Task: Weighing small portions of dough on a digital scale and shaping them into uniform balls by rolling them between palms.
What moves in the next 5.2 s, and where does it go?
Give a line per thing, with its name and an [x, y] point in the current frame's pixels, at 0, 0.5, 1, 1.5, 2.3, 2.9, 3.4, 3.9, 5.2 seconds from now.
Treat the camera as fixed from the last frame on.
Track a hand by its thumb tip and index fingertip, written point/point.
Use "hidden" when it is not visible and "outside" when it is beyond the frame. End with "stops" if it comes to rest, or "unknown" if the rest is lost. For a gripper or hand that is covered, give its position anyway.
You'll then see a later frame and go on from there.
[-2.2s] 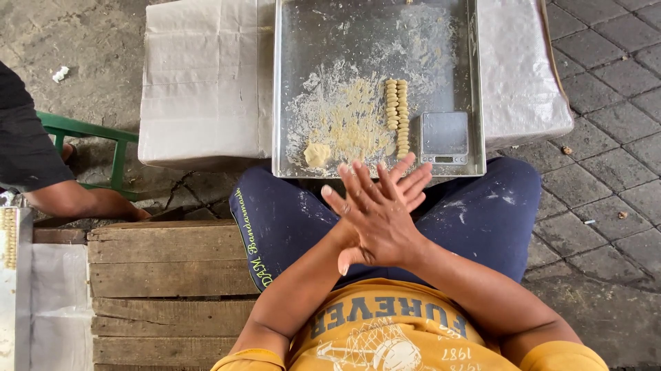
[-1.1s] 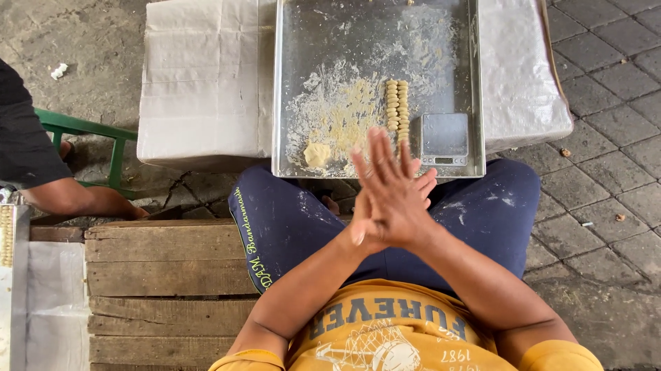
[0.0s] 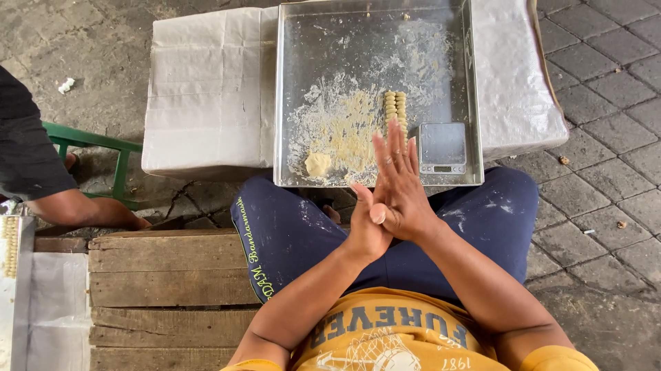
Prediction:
large dough lump: [318, 164] [318, 164] [318, 164] [318, 164] [318, 164] [324, 161] [346, 168] [347, 170] [312, 164]
small oval dough piece: hidden [368, 194] [386, 165] [399, 145] [394, 143] stops
left hand: [355, 182]/[395, 157] [326, 158]/[391, 148] [315, 164]/[361, 149] [309, 167]/[347, 152] [308, 158]/[325, 147] [330, 171]/[325, 151] [351, 173]/[347, 158] [354, 171]/[351, 164] [363, 177]/[361, 164]
right hand: [374, 218]/[378, 134] [404, 182]/[389, 123] [354, 203]/[354, 200] [394, 146]/[393, 140] [396, 140]/[398, 141] [355, 177]/[355, 169] [355, 173]/[357, 159] [357, 171]/[358, 166] [368, 170]/[370, 166]

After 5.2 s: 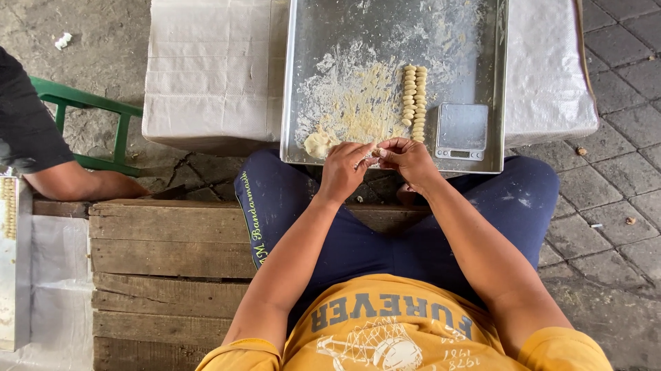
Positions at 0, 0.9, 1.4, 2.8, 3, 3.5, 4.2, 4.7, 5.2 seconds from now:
small pinch of dough: [376, 153] [430, 139] [461, 131] hidden [380, 155] [378, 152] [369, 155] hidden hidden
left hand: [373, 159]/[372, 146] [321, 142]/[321, 137] [319, 143]/[318, 140] [346, 145]/[345, 140] [382, 161]/[381, 152] [377, 156]/[380, 146] [361, 153]/[370, 158] [372, 152]/[383, 168] [360, 145]/[382, 159]
right hand: [379, 152]/[381, 148] [447, 128]/[445, 125] [490, 123]/[492, 115] [403, 144]/[401, 146] [380, 153]/[380, 159] [384, 156]/[373, 141] [370, 161]/[370, 147] [372, 162]/[372, 157] [367, 162]/[366, 165]

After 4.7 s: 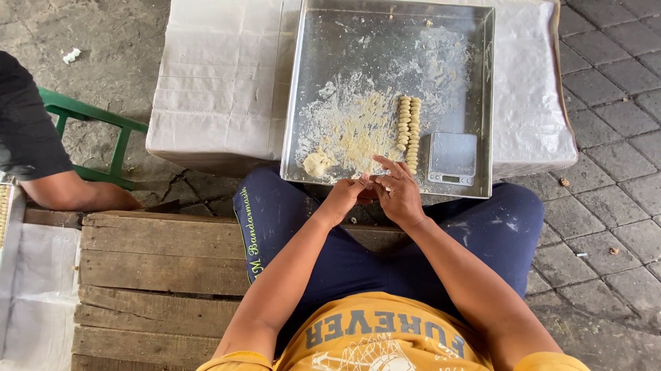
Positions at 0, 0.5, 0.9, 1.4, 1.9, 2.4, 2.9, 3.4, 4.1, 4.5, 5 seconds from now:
left hand: [371, 172]/[380, 188] [359, 165]/[380, 179] [347, 159]/[371, 152] [351, 154]/[406, 165] [350, 157]/[410, 168] [340, 145]/[407, 145] [342, 147]/[400, 141] [338, 144]/[394, 137] [351, 141]/[412, 141] [349, 136]/[402, 132] [360, 177]/[398, 143]
right hand: [371, 182]/[370, 177] [366, 182]/[365, 185] [365, 182]/[358, 167] [357, 219]/[364, 143] [366, 212]/[377, 142] [369, 215]/[380, 145] [369, 223]/[379, 151] [360, 240]/[368, 160] [379, 202]/[395, 133] [359, 237]/[362, 155] [361, 217]/[373, 143]

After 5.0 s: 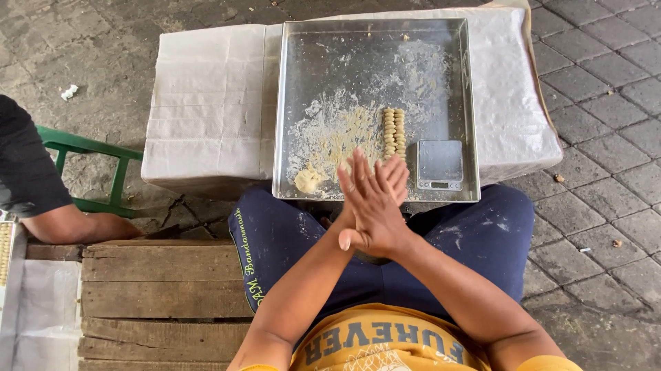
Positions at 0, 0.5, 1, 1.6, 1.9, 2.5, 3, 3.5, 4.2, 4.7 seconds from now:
left hand: [346, 193]/[382, 156] [333, 244]/[345, 157] [361, 158]/[416, 157] [357, 167]/[409, 171] [327, 156]/[384, 146] [333, 152]/[388, 144] [347, 158]/[399, 151] [361, 162]/[400, 160] [319, 196]/[359, 135] [339, 175]/[397, 163]
right hand: [348, 232]/[355, 159] [349, 238]/[354, 156] [364, 220]/[371, 137] [358, 234]/[366, 145] [351, 257]/[346, 179] [349, 264]/[347, 186] [345, 275]/[339, 191] [344, 255]/[347, 166] [340, 265]/[342, 179] [337, 256]/[336, 167]

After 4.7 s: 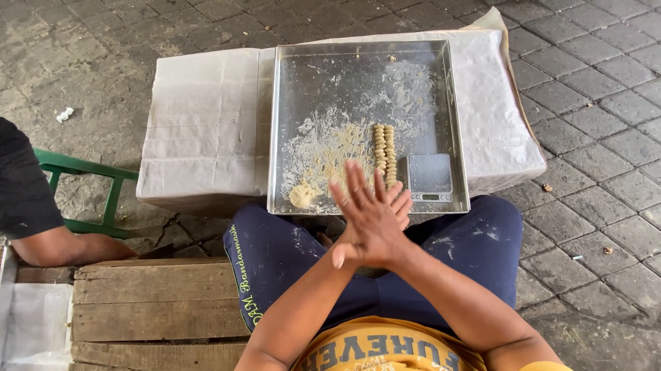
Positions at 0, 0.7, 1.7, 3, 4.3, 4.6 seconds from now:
left hand: [332, 188]/[387, 175] [319, 223]/[345, 164] [349, 181]/[407, 184] [355, 164]/[406, 168] [350, 178]/[397, 170] [323, 163]/[377, 154]
right hand: [331, 267]/[328, 181] [335, 287]/[322, 200] [364, 226]/[371, 150] [359, 218]/[362, 140] [345, 245]/[344, 163] [356, 245]/[352, 172]

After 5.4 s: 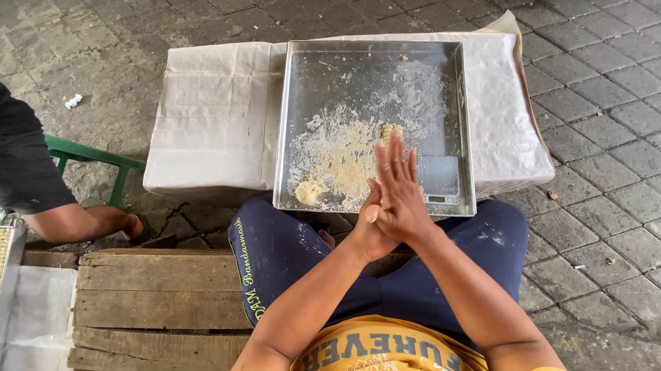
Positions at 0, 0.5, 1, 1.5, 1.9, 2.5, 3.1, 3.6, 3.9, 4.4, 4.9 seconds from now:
left hand: [367, 171]/[418, 171] [352, 175]/[406, 180] [336, 164]/[390, 159] [328, 170]/[382, 159] [341, 255]/[341, 177] [345, 253]/[342, 183] [350, 178]/[391, 165] [358, 174]/[416, 176] [335, 168]/[385, 158] [330, 166]/[386, 157] [346, 170]/[400, 167]
right hand: [368, 218]/[378, 141] [365, 215]/[376, 148] [361, 231]/[363, 163] [352, 260]/[349, 189] [351, 250]/[353, 171] [350, 251]/[353, 171] [349, 257]/[346, 178] [366, 228]/[376, 148] [358, 247]/[356, 175] [351, 264]/[348, 185] [350, 263]/[343, 180]

